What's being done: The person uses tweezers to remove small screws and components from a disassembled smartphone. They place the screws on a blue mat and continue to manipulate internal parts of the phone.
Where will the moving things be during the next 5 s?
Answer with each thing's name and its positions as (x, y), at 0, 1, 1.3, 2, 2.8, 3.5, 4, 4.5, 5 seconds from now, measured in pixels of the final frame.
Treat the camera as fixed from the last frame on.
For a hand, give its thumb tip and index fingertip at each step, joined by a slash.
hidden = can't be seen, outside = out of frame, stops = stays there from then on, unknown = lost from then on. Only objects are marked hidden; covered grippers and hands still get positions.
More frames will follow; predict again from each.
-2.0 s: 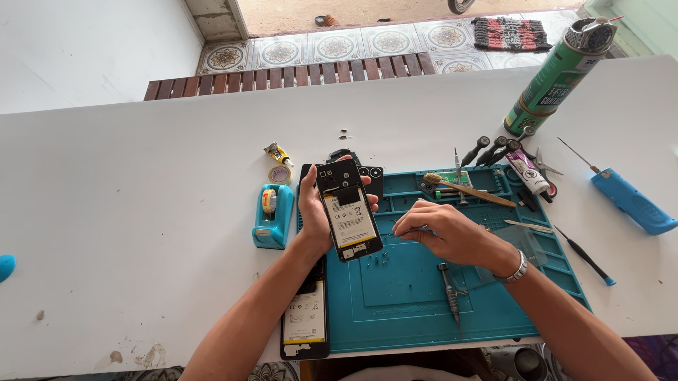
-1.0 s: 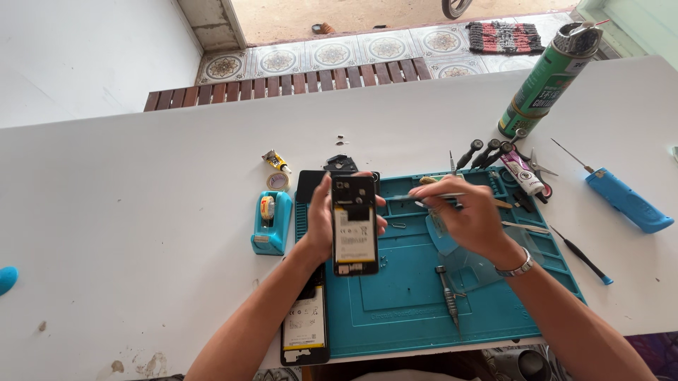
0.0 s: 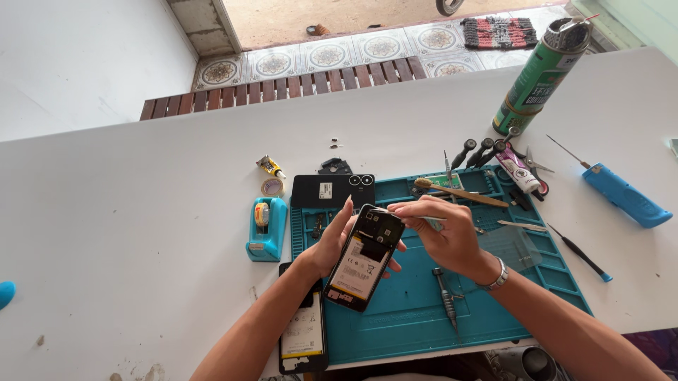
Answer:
opened black smartphone with exposed battery: (363, 257) (363, 258) (363, 258) (364, 262) (365, 262) (363, 260) (363, 261) (362, 253) (349, 233)
metal tweezers: (417, 217) (413, 216) (414, 215) (414, 218) (411, 216) (406, 215) (404, 215) (408, 208) (417, 201)
left hand: (346, 201)/(399, 222) (345, 202)/(398, 224) (345, 201)/(398, 222) (364, 205)/(381, 213) (355, 200)/(390, 207) (360, 200)/(388, 207) (366, 207)/(387, 206) (360, 197)/(381, 199) (312, 176)/(353, 174)
right hand: (405, 219)/(398, 215) (404, 219)/(396, 215) (405, 219)/(397, 214) (405, 221)/(397, 217) (399, 221)/(390, 213) (399, 219)/(389, 211) (399, 220)/(390, 212) (404, 214)/(397, 203) (412, 206)/(404, 194)

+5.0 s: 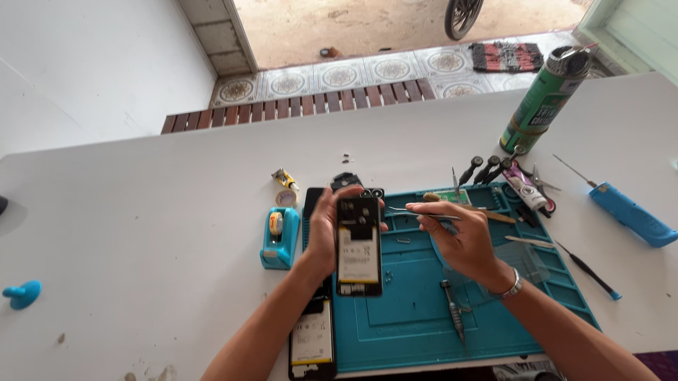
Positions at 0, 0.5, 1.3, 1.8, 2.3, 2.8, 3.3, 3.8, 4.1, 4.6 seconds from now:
opened black smartphone with exposed battery: (358, 246) (347, 232) (349, 241) (352, 246) (354, 248) (353, 248) (353, 248) (351, 249) (348, 254) (352, 258)
metal tweezers: (426, 215) (406, 249) (406, 240) (400, 239) (399, 241) (396, 239) (416, 217) (435, 199) (426, 201) (426, 210)
left hand: (324, 188)/(363, 187) (300, 183)/(350, 174) (296, 185)/(365, 189) (308, 187)/(374, 197) (315, 187)/(378, 199) (319, 188)/(377, 199) (320, 188)/(377, 199) (318, 189)/(374, 199) (328, 191)/(374, 206) (339, 195)/(381, 212)
right hand: (420, 220)/(413, 207) (402, 260)/(396, 254) (400, 245)/(402, 242) (393, 240)/(400, 238) (390, 237)/(395, 241) (391, 239)/(393, 237) (412, 215)/(409, 211) (430, 198)/(429, 189) (422, 200)/(422, 193) (420, 211)/(421, 197)

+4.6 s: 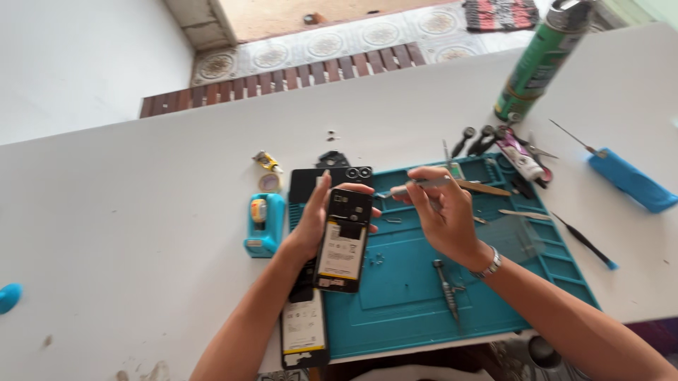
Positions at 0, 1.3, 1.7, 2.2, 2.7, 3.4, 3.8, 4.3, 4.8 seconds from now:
metal tweezers: (417, 187) (396, 220) (400, 219) (394, 227) (396, 225) (396, 231) (396, 231) (395, 233) (405, 207)
left hand: (326, 176)/(371, 191) (341, 198)/(379, 191) (343, 197)/(379, 190) (343, 191)/(380, 191) (340, 192)/(380, 192) (362, 236)/(379, 193) (363, 237)/(378, 194) (364, 236)/(379, 194) (364, 204)/(379, 192)
right hand: (411, 189)/(411, 174) (391, 227)/(389, 223) (393, 224)/(393, 222) (388, 239)/(389, 234) (391, 234)/(390, 228) (393, 243)/(391, 236) (394, 242)/(391, 236) (393, 244)/(390, 239) (403, 217)/(401, 212)

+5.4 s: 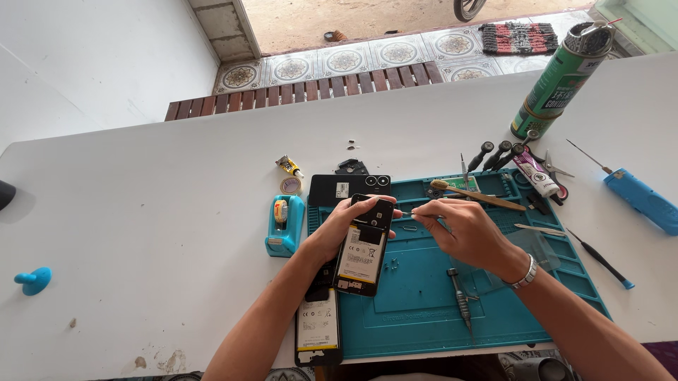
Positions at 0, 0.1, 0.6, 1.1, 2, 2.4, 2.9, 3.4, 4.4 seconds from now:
metal tweezers: (424, 215) (430, 214) (446, 203) (440, 209) (439, 203) (432, 215) (406, 236) (404, 237) (419, 230)
left hand: (373, 201)/(392, 199) (374, 201)/(393, 199) (374, 201)/(392, 199) (376, 202)/(392, 200) (377, 204)/(392, 203) (372, 197)/(395, 202) (375, 200)/(396, 204) (380, 212)/(394, 202) (383, 227)/(393, 197)
right hand: (418, 222)/(416, 217) (424, 222)/(424, 219) (435, 207)/(435, 194) (435, 203)/(440, 186) (432, 203)/(431, 195) (424, 218)/(428, 210) (398, 247)/(399, 236) (397, 248)/(399, 238) (412, 238)/(414, 228)

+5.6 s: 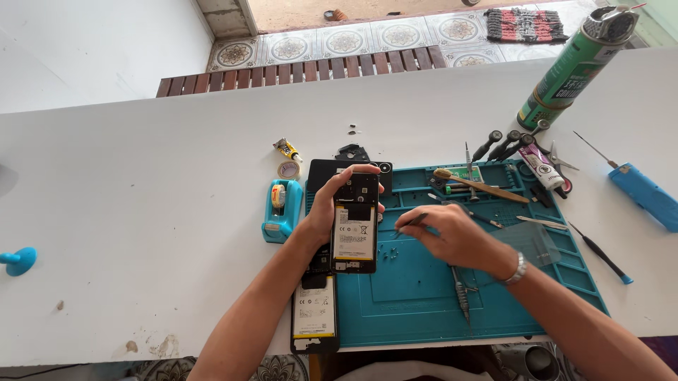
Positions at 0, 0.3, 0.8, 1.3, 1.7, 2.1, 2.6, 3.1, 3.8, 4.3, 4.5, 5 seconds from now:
opened black smartphone with exposed battery: (356, 222) (358, 223) (360, 223) (360, 222) (361, 223) (359, 222) (355, 224) (355, 225) (352, 215) (347, 204) stops
metal tweezers: (410, 223) (408, 220) (403, 221) (405, 218) (404, 221) (403, 219) (397, 230) (395, 230) (411, 223) stops
left hand: (346, 171)/(378, 170) (350, 175)/(381, 172) (355, 176)/(384, 172) (356, 176)/(384, 174) (356, 176)/(385, 174) (356, 175)/(384, 173) (349, 174)/(381, 174) (352, 174)/(382, 174) (332, 162)/(368, 161) (307, 154)/(345, 146) (301, 155)/(347, 150) (297, 155)/(344, 151)
right hand: (404, 232)/(397, 225) (400, 225)/(403, 194) (394, 222)/(410, 215) (392, 231)/(407, 216) (395, 228)/(408, 215) (395, 228)/(403, 209) (393, 245)/(393, 228) (391, 242)/(392, 230) (404, 232)/(406, 224) (400, 237)/(400, 229) (402, 233)/(404, 224) (403, 233)/(405, 224)

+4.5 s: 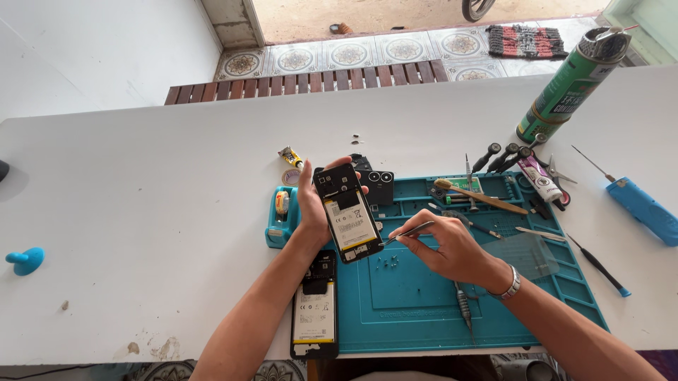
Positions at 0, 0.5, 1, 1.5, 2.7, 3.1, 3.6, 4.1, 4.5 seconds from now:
opened black smartphone with exposed battery: (349, 213) (347, 213) (346, 211) (344, 211) (363, 205) (329, 188) stops
metal tweezers: (409, 233) (409, 232) (409, 230) (407, 231) (425, 217) (413, 214) (424, 217) (418, 246) (417, 247)
left hand: (305, 163)/(350, 159) (301, 163)/(347, 160) (299, 164)/(343, 159) (300, 164)/(341, 159) (350, 187)/(378, 179) (307, 169)/(341, 163) stops
right hand: (403, 242)/(405, 233) (403, 241)/(405, 232) (404, 239)/(405, 230) (404, 241)/(402, 230) (384, 257)/(396, 209) (408, 225)/(399, 225) (411, 228)/(416, 229) (416, 257)/(410, 253) (415, 257)/(409, 253)

